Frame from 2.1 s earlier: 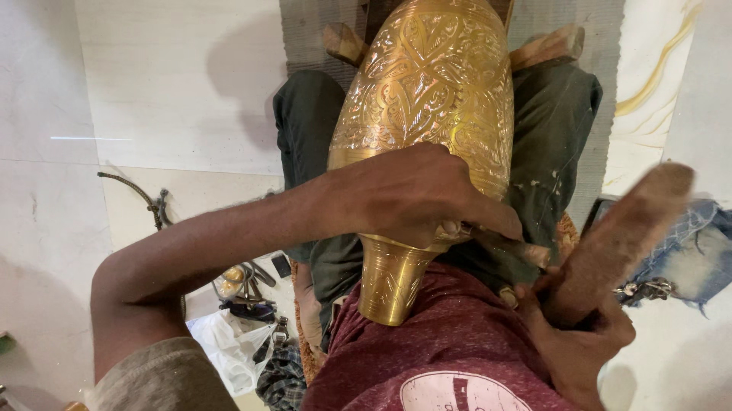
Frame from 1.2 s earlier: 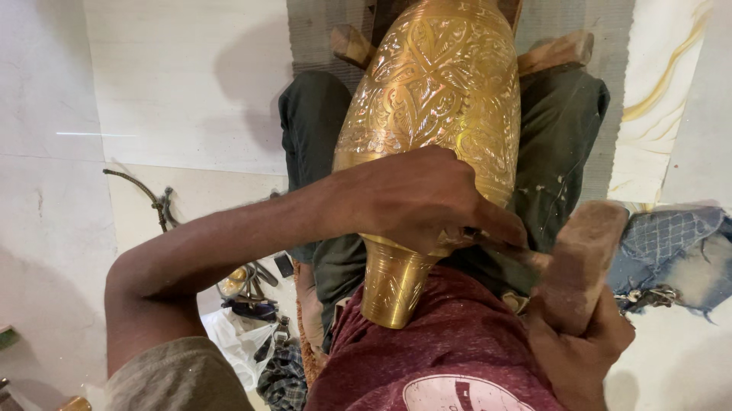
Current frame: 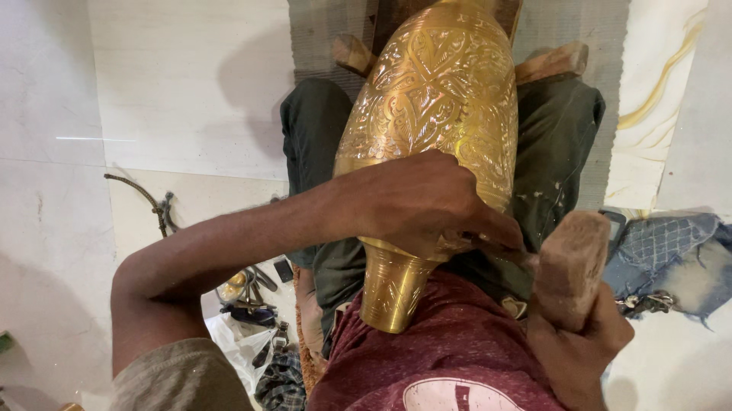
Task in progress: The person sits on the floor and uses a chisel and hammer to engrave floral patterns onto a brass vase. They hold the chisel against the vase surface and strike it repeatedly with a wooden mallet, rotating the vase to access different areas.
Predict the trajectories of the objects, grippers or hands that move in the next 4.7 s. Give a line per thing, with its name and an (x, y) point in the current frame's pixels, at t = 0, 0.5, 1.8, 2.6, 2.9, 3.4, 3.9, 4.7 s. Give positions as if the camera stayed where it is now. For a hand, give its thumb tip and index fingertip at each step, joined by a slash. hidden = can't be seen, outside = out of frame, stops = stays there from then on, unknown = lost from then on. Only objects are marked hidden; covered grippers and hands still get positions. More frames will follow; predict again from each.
wooden mallet: (570, 271) (576, 278) (644, 337) (609, 275) (654, 309) (605, 272) (652, 299) (650, 300)
left hand: (470, 236)/(518, 246) (468, 233)/(520, 243) (457, 230)/(510, 240) (457, 243)/(518, 237) (459, 241)/(512, 237) (463, 243)/(519, 237) (460, 243)/(512, 232) (464, 241)/(512, 231)
right hand: (532, 288)/(557, 289) (535, 296)/(560, 292) (539, 293)/(561, 295) (546, 283)/(561, 285) (540, 281)/(554, 281) (533, 283)/(553, 280) (539, 282)/(561, 286) (545, 294)/(574, 283)

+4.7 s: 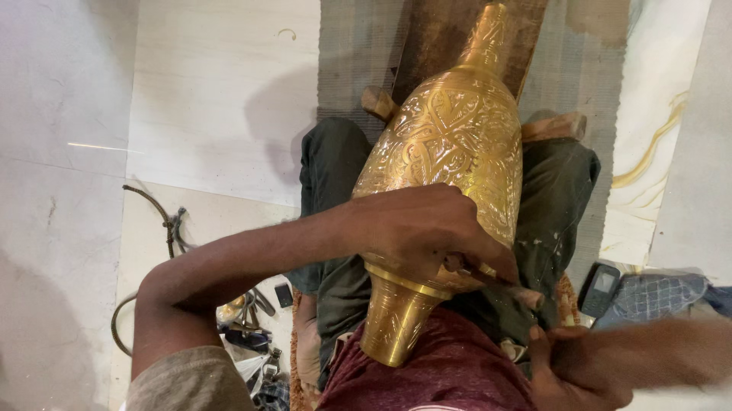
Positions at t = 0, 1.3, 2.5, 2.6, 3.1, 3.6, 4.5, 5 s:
metal chisel: (509, 290) (505, 291) (504, 287) (502, 285) (499, 282) (498, 280) (500, 279) (496, 274)
wooden mallet: (640, 356) (591, 332) (639, 373) (554, 320) (566, 313) (582, 332) (650, 372) (563, 317)
left hand: (470, 283)/(514, 278) (468, 288)/(512, 281) (443, 275)/(506, 274) (452, 279)/(513, 272) (458, 282)/(505, 271) (455, 282)/(503, 272) (456, 276)/(508, 264) (453, 268)/(506, 258)
right hand: (541, 342)/(569, 333) (534, 337)/(556, 323) (546, 331)/(572, 338) (536, 326)/(557, 328) (547, 334)/(564, 329) (546, 336)/(556, 334) (553, 333)/(573, 328) (545, 345)/(560, 319)

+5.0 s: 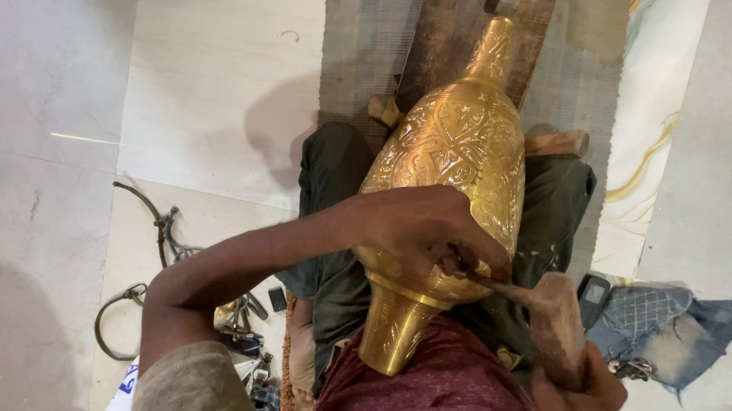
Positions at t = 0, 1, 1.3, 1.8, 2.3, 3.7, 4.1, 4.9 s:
metal chisel: (501, 288) (490, 311) (489, 310) (490, 310) (489, 309) (490, 308) (489, 308) (496, 308)
wooden mallet: (557, 329) (562, 313) (668, 406) outside (625, 374) (640, 398) (630, 390) (646, 408)
engraved brass vase: (445, 183) (434, 187) stops
left hand: (457, 281)/(511, 273) (446, 296)/(497, 297) (447, 296)/(495, 296) (449, 295)/(493, 298) (452, 296)/(494, 300) (442, 281)/(494, 300) (443, 283)/(496, 300) (450, 280)/(498, 300)
right hand: (539, 355)/(555, 331) (524, 347)/(552, 337) (547, 364)/(576, 355) (560, 362)/(582, 357) (563, 359)/(580, 357) (570, 359)/(583, 365) (567, 357)/(579, 363) (564, 354)/(574, 360)

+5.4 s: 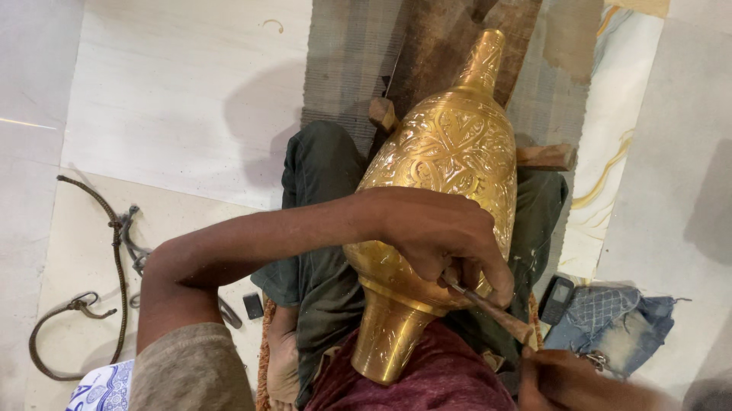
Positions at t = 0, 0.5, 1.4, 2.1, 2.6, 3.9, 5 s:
metal chisel: (495, 314) (496, 308) (515, 258) (507, 291) stops
wooden mallet: (600, 393) (549, 353) (556, 326) (614, 329) (595, 333) (550, 326) (605, 343)
left hand: (445, 282)/(500, 301) (451, 289)/(502, 298) (463, 269)/(524, 246) (451, 285)/(513, 277) (452, 292)/(517, 281) (455, 296)/(508, 283) (451, 288)/(513, 282)
right hand: (531, 351)/(538, 357) (528, 348)/(538, 355) (491, 348)/(505, 346) (517, 341)/(542, 340) (527, 332)/(547, 333) (525, 332)/(547, 321) (521, 334)/(549, 324)

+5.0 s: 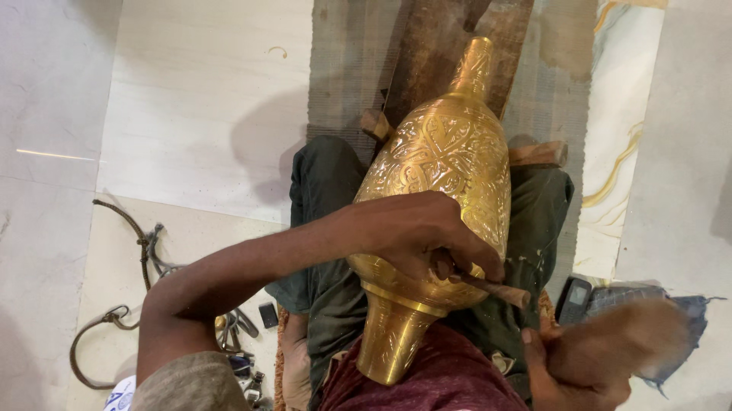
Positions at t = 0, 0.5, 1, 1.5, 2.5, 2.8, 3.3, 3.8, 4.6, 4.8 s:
metal chisel: (493, 289) (490, 290) (491, 291) (490, 289) (489, 279) (488, 281) (486, 271) (480, 269) (483, 267) (484, 264)
wooden mallet: (618, 342) (639, 348) (641, 362) (646, 366) (643, 366) (560, 317) (653, 359) (557, 299) (643, 331) (591, 314)
left hand: (444, 286)/(502, 278) (442, 294)/(492, 279) (442, 288)/(498, 278) (446, 279)/(497, 278) (437, 270)/(491, 267) (446, 271)/(494, 269) (441, 265)/(489, 260) stops
right hand: (530, 336)/(558, 324) (541, 330)/(568, 322) (539, 327)/(565, 328) (541, 330)/(565, 331) (551, 328)/(571, 328) (549, 325)/(566, 327) (558, 324)/(575, 327) (546, 327)/(572, 322) (574, 324)/(585, 324) (569, 327)/(581, 322)

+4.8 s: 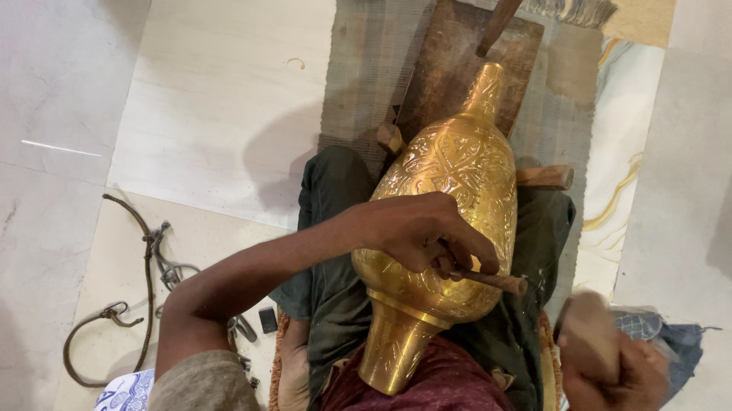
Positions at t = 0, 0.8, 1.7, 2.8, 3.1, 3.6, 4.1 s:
metal chisel: (491, 280) (487, 275) (487, 275) (487, 267) (485, 264) (483, 265) (479, 263)
wooden mallet: (590, 337) (564, 315) (625, 340) (571, 304) (645, 332) (584, 315) (557, 303)
left hand: (451, 277)/(496, 272) (449, 271)/(496, 266) (453, 272)/(493, 269) (448, 265)/(492, 260) stops
right hand: (568, 349)/(580, 344) (562, 342)/(584, 331) (565, 335)/(584, 329) (565, 336)/(584, 309) (558, 341)/(579, 319) (574, 353)/(586, 322) (561, 328)/(579, 310)

